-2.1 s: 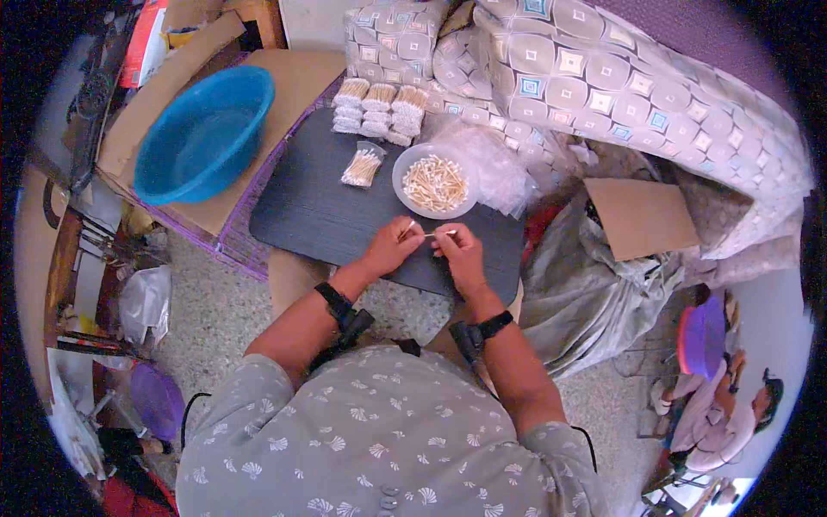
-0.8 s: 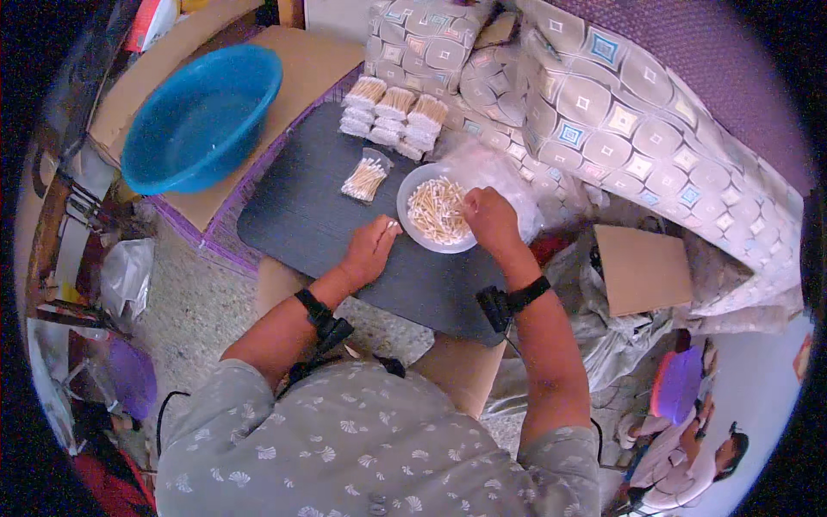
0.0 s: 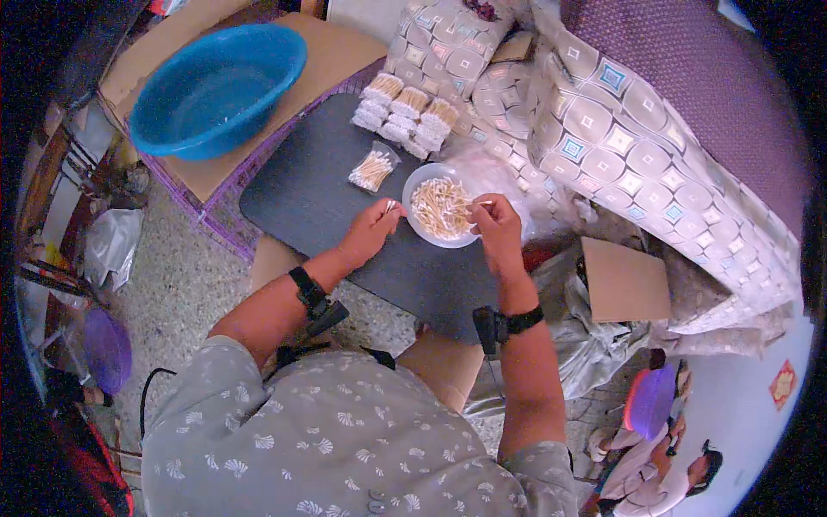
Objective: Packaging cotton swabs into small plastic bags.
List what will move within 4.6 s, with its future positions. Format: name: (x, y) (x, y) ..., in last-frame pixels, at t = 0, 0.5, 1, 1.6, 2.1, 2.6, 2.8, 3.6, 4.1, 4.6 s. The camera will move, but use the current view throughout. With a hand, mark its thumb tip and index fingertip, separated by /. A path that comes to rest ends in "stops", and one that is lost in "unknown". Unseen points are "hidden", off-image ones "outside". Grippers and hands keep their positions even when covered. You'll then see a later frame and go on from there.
small bunch of cotton swabs: (389, 207) (404, 230) (399, 249) (403, 267) (382, 251) hidden hidden hidden hidden hidden
wooden cotton swab: (478, 204) (436, 249) (446, 266) (431, 279) hidden hidden hidden hidden hidden hidden
left hand: (399, 214)/(403, 219) (429, 242)/(434, 236) (423, 265)/(423, 262) (427, 282)/(436, 274) (403, 263)/(403, 279) (227, 318)/(224, 318) (233, 330)/(230, 328) (253, 376)/(249, 375) (269, 395)/(265, 394) (252, 410)/(250, 411)
right hand: (474, 206)/(474, 203) (441, 256)/(441, 254) (452, 271)/(451, 270) (431, 292)/(436, 291) (415, 306)/(422, 301) (448, 430)/(449, 428) (418, 484)/(412, 479) (430, 464)/(420, 453) (433, 453)/(425, 442) (419, 416)/(410, 404)

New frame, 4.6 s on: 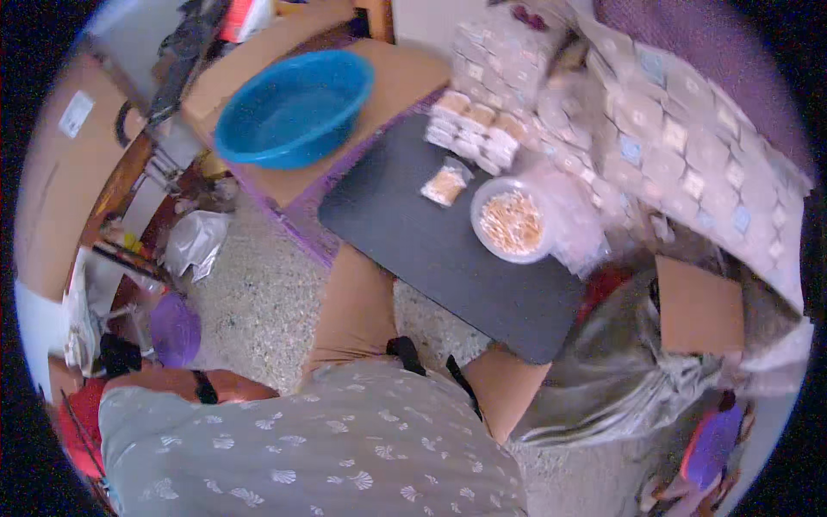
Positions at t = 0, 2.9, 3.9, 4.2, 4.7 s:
wooden cotton swab: hidden hidden (543, 205) (553, 209) (564, 230)
left hand: (304, 398)/(301, 399) (456, 238)/(446, 238) (455, 240)/(445, 241) (453, 238)/(444, 240) (450, 232)/(441, 232)
right hand: (469, 437)/(464, 424) (681, 445)/(713, 405) (543, 206)/(547, 199) (553, 209)/(554, 205) (585, 241)/(580, 243)

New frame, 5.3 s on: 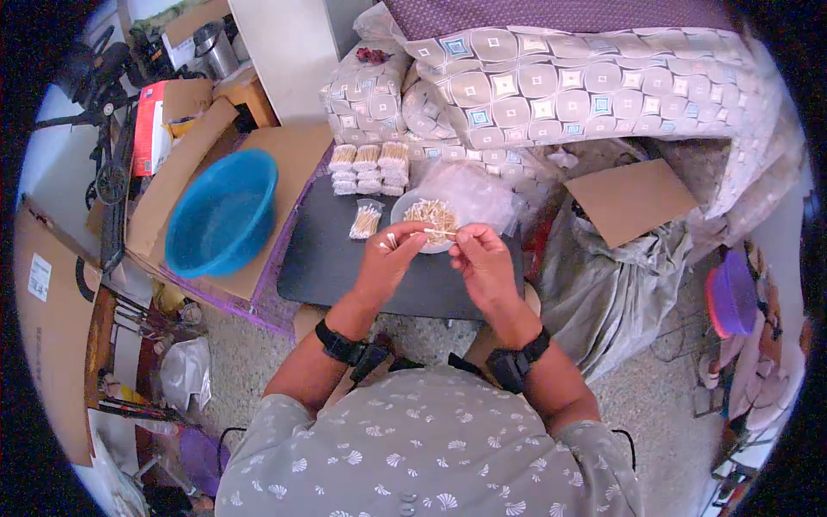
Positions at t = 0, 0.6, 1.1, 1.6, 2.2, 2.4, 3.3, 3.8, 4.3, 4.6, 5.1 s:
small bunch of cotton swabs: (392, 242) (411, 262) (402, 267) (403, 268) (392, 258) (377, 247) (394, 268) (393, 267) (387, 263) (393, 254) (401, 264)
wooden cotton swab: (441, 233) (451, 248) (448, 259) (433, 267) (412, 267) hidden hidden hidden hidden hidden hidden
wooden cotton swab: hidden hidden hidden hidden hidden hidden hidden (451, 221) (459, 233) (448, 245) (445, 262)
left hand: (422, 238)/(428, 232) (435, 259)/(439, 265) (433, 268)/(433, 273) (432, 264)/(438, 266) (413, 252)/(420, 264) (391, 243)/(401, 248) (390, 265)/(390, 264) (391, 266)/(390, 265) (390, 260)/(388, 262) (412, 253)/(415, 256) (424, 263)/(427, 268)
right hand: (464, 234)/(462, 234) (456, 245)/(456, 244) (451, 261)/(452, 259) (440, 276)/(432, 281) (436, 284)/(431, 292) (445, 280)/(441, 285) (437, 236)/(435, 226) (447, 224)/(449, 217) (464, 237)/(467, 233) (464, 256)/(466, 251) (458, 265)/(459, 262)

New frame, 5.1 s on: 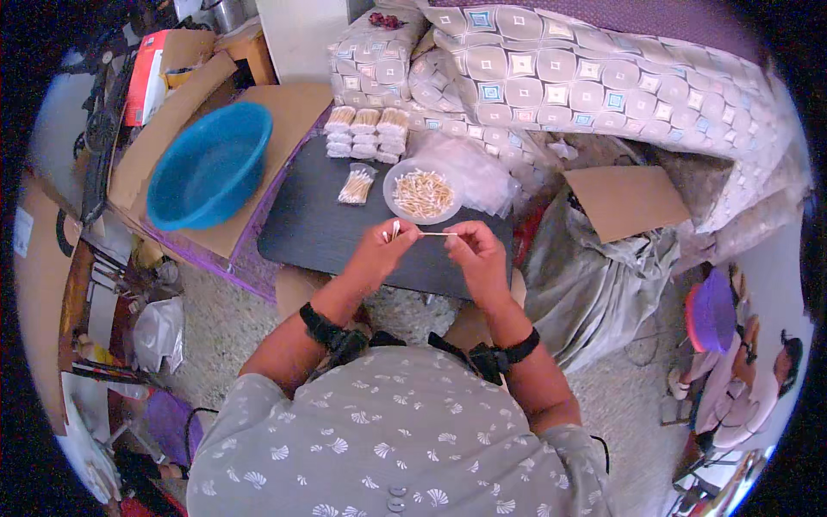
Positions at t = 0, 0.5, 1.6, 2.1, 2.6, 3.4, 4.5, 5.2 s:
small bunch of cotton swabs: (392, 231) (405, 244) (414, 252) (413, 243) (429, 258) (422, 256) (380, 225) (380, 224)
wooden cotton swab: (437, 234) (447, 240) (445, 246) (436, 263) (443, 251) hidden hidden hidden
left hand: (415, 232)/(418, 238) (429, 249)/(429, 252) (437, 256)/(434, 263) (428, 245)/(433, 259) (441, 271)/(437, 285) (430, 278)/(436, 271) (372, 229)/(371, 228) (376, 224)/(376, 226)
right hand: (450, 239)/(451, 236) (442, 246)/(440, 245) (448, 249)/(449, 244) (441, 263)/(442, 258) (442, 256)/(443, 234) (411, 279)/(404, 239) (410, 186)/(402, 183) (426, 181)/(431, 181)

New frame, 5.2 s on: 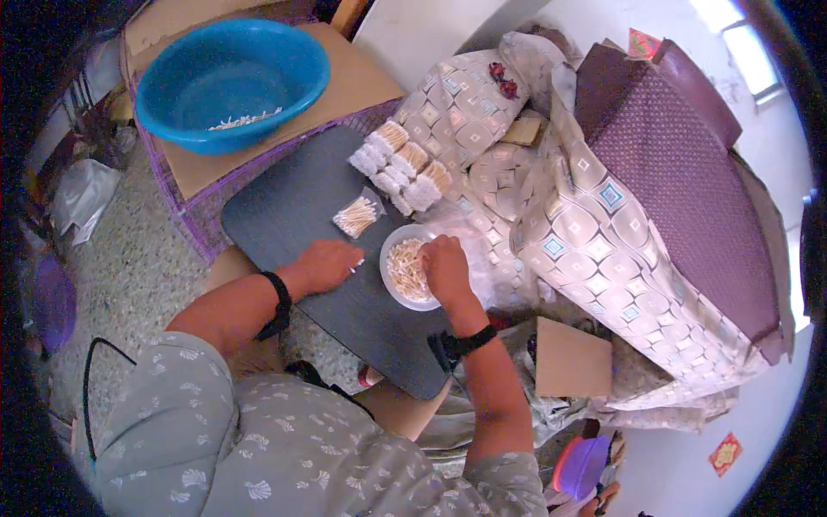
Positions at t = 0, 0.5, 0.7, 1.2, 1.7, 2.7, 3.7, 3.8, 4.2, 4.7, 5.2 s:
small bunch of cotton swabs: (357, 265) (353, 264) (354, 261) (341, 237) (403, 305) (390, 339) (392, 327) (392, 329) (392, 325) (382, 305) (392, 265)
wooden cotton swab: hidden hidden (439, 274) (427, 308) (411, 335) (421, 350) (398, 349) (398, 348) (397, 344) (389, 332) hidden
left hand: (353, 264)/(351, 263) (350, 264)/(346, 261) (350, 260)/(346, 259) (357, 253)/(356, 249) (425, 322)/(422, 329) (401, 359)/(394, 356) (411, 342)/(406, 345) (410, 344)/(406, 350) (411, 337)/(406, 347) (400, 313)/(400, 328) (406, 277)/(401, 279)
right hand: (425, 255)/(428, 255) (434, 271)/(438, 268) (436, 278)/(439, 274) (428, 318)/(424, 315) (402, 349)/(398, 345) (423, 356)/(430, 350) (393, 355)/(394, 354) (394, 355)/(391, 353) (393, 352)/(393, 348) (394, 350)/(392, 344) (402, 341)/(403, 336)

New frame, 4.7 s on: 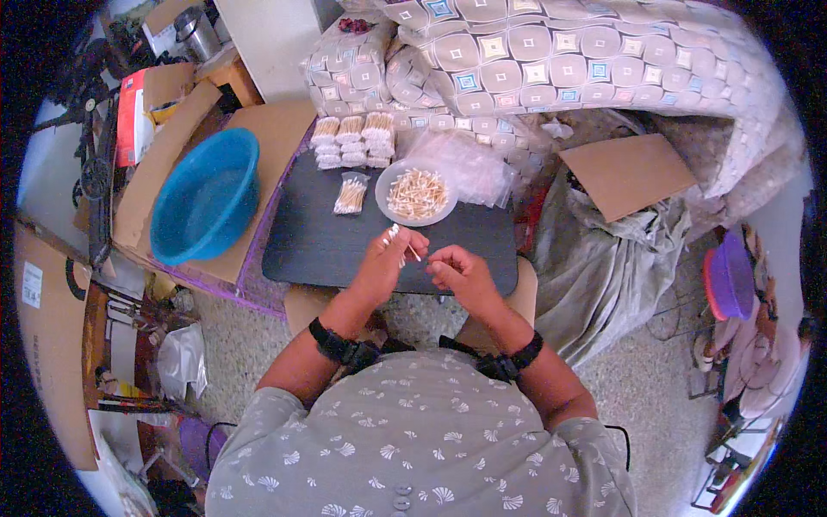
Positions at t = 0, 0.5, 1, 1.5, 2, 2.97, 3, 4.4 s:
small bunch of cotton swabs: (390, 235) (385, 205) (390, 196) (394, 188) (397, 181) (411, 246) (410, 245) (417, 245)
left hand: (407, 230)/(422, 244) (401, 204)/(404, 210) (413, 195)/(411, 185) (416, 196)/(413, 188) (402, 188)/(396, 183) (438, 255)/(437, 262) (437, 254)/(436, 260) (441, 250)/(444, 251)
right hand: (435, 266)/(433, 263) (453, 258)/(453, 254) (452, 261)/(453, 255) (451, 262)/(453, 257) (452, 259)/(453, 254) (453, 243)/(451, 238) (454, 243)/(453, 239) (437, 271)/(436, 272)

